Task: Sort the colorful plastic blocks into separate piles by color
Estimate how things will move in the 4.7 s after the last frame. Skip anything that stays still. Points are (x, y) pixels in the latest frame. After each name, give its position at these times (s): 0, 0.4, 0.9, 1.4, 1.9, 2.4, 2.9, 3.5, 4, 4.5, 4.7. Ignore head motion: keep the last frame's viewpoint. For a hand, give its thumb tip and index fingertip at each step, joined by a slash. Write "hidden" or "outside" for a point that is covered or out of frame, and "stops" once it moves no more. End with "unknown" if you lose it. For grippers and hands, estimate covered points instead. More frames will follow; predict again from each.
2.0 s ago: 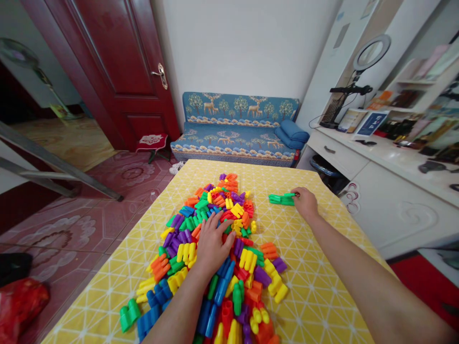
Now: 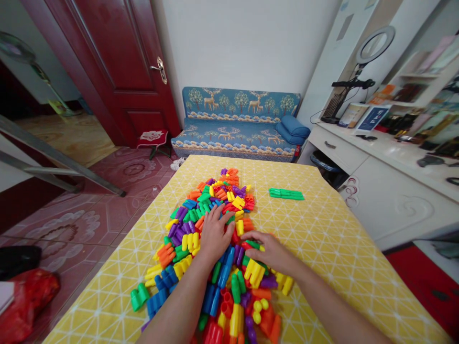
red plastic block: hidden (276, 231) (291, 227) (298, 231) (288, 238) stops
orange plastic block: (271, 240) (272, 240) (283, 235) (278, 236) stops
green plastic block: hidden (257, 252) (257, 252) (257, 252) (257, 252) (257, 252) (299, 190) (291, 193) stops
green plastic block: hidden (254, 269) (254, 269) (254, 269) (254, 269) (254, 269) (254, 269) (254, 269) (271, 231) (297, 212) (293, 212)
right hand: (246, 254)/(241, 241) (273, 233)/(275, 228) (289, 229)/(289, 227) (292, 234)/(289, 224) (257, 260)/(244, 255) (256, 263)/(248, 254) (294, 193)/(296, 187) (257, 258)/(254, 249) (275, 227)/(271, 227) (292, 214)/(295, 205) (289, 214)/(290, 207)

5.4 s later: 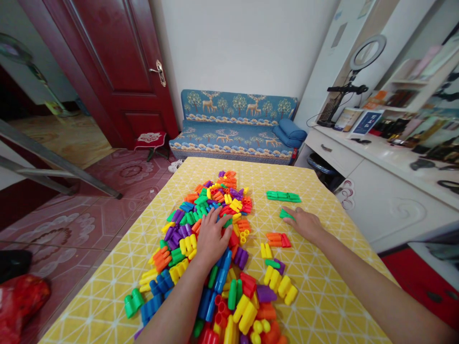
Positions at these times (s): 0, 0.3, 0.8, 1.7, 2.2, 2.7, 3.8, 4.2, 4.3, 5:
green plastic block: (286, 214) (286, 211) (241, 231) (278, 208) (275, 203) stops
green plastic block: hidden hidden (233, 226) (229, 224) (230, 223) (228, 225) (286, 204) stops
green plastic block: hidden hidden hidden hidden hidden hidden (234, 224) (233, 223) (231, 225) (298, 213)
left hand: (229, 226)/(232, 217) (229, 226)/(232, 217) (234, 229)/(233, 225) (231, 226)/(229, 225) (231, 225)/(229, 225) (229, 225)/(229, 222) (229, 225)/(230, 227) (225, 227)/(228, 224) stops
right hand: (285, 217)/(284, 208) (283, 214)/(287, 205) (237, 238)/(235, 223) (277, 212)/(277, 205) (276, 206)/(274, 202) (230, 235)/(218, 219) (289, 208)/(287, 203) (238, 226)/(229, 216) (234, 227)/(225, 219) (300, 217)/(300, 212)

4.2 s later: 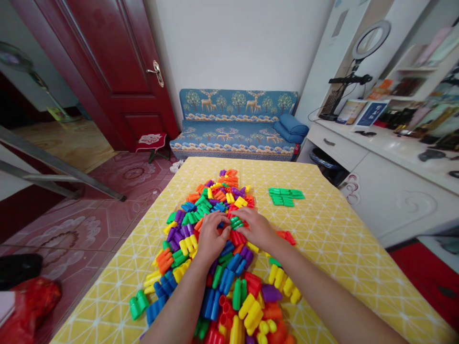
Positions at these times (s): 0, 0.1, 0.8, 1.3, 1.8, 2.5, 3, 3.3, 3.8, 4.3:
green plastic block: (235, 223) (234, 224) (302, 210) (298, 203) stops
green plastic block: hidden hidden hidden hidden (203, 211) (224, 220) (241, 238) (242, 239) (298, 221) (286, 219)
left hand: (228, 227)/(230, 224) (227, 228)/(229, 220) (228, 226)/(231, 221) (227, 224)/(231, 221) (202, 219)/(215, 201) (233, 228)/(231, 223) (244, 244)/(248, 228) (242, 239)/(243, 231) (242, 234)/(239, 227) (240, 234)/(238, 228)
right hand: (241, 225)/(232, 216) (236, 227)/(227, 218) (304, 214)/(304, 209) (297, 213)/(298, 207) (288, 221)/(285, 220) (287, 221)/(283, 218) (243, 239)/(241, 223) (248, 237)/(243, 229) (292, 221)/(300, 215) (283, 212)/(289, 208)

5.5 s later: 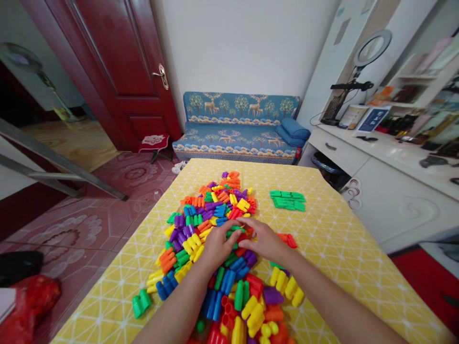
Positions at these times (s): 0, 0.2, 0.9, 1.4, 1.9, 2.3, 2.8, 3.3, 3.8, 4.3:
green plastic block: (235, 232) (239, 231) (295, 203) (282, 202) (290, 201) stops
green plastic block: hidden hidden (234, 244) (234, 244) (236, 246) (304, 211) (311, 230) (316, 216) (301, 202) (301, 202)
left hand: (241, 231)/(243, 226) (238, 228)/(242, 221) (238, 230)/(243, 227) (232, 229)/(240, 222) (232, 237)/(237, 215) (239, 235)/(241, 224) (238, 234)/(241, 230) stops
right hand: (242, 240)/(237, 219) (239, 237)/(236, 219) (291, 209)/(290, 196) (277, 208)/(272, 196) (239, 248)/(228, 232) (297, 215)/(304, 210) (315, 236)/(301, 224) (313, 222)/(311, 212) (304, 207)/(305, 203) (296, 218)/(296, 213)

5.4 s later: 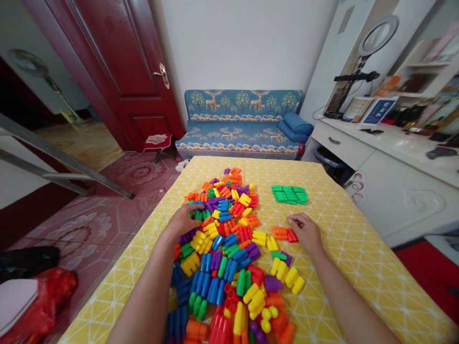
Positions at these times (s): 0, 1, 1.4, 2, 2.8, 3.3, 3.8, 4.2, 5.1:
green plastic block: (196, 215) (221, 218) (219, 220) (218, 216) (240, 222) (240, 226) (286, 188) stops
green plastic block: hidden hidden hidden hidden (192, 216) (192, 216) (192, 216) (192, 216) (203, 217)
left hand: (200, 221)/(204, 208) (224, 221)/(231, 215) (219, 226)/(224, 209) (213, 222)/(221, 211) (240, 219)/(235, 214) (243, 223)/(244, 223) (237, 224)/(241, 223) (237, 225)/(242, 224) (205, 219)/(209, 209)
right hand: (290, 219)/(288, 220) (290, 219)/(288, 220) (290, 219)/(288, 220) (290, 219)/(288, 220) (263, 229)/(259, 216) (243, 232)/(242, 225) (284, 188)/(285, 187) (285, 186)/(283, 184) (271, 217)/(268, 218)

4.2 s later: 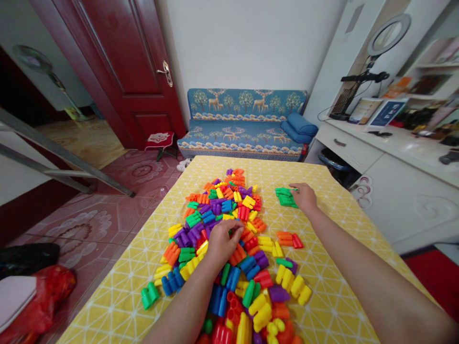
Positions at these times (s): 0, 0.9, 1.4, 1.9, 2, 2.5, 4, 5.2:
green plastic block: (194, 219) (205, 220) (243, 227) (250, 238) (254, 234) (299, 192) (298, 194) hidden
green plastic block: (193, 205) (193, 205) (193, 205) (193, 205) (193, 205) (193, 205) (252, 232) (290, 197)
left hand: (240, 229)/(245, 228) (207, 222)/(211, 211) (254, 230)/(247, 246) (262, 247)/(251, 251) (262, 247)/(256, 248) (258, 243)/(258, 237) (256, 233)/(251, 226) (249, 231)/(252, 230)
right hand: (290, 189)/(288, 187) (276, 221)/(272, 222) (256, 242)/(251, 221) (256, 247)/(249, 229) (261, 241)/(256, 222) (302, 197)/(297, 187) (265, 236)/(263, 221) (291, 200)/(290, 193)

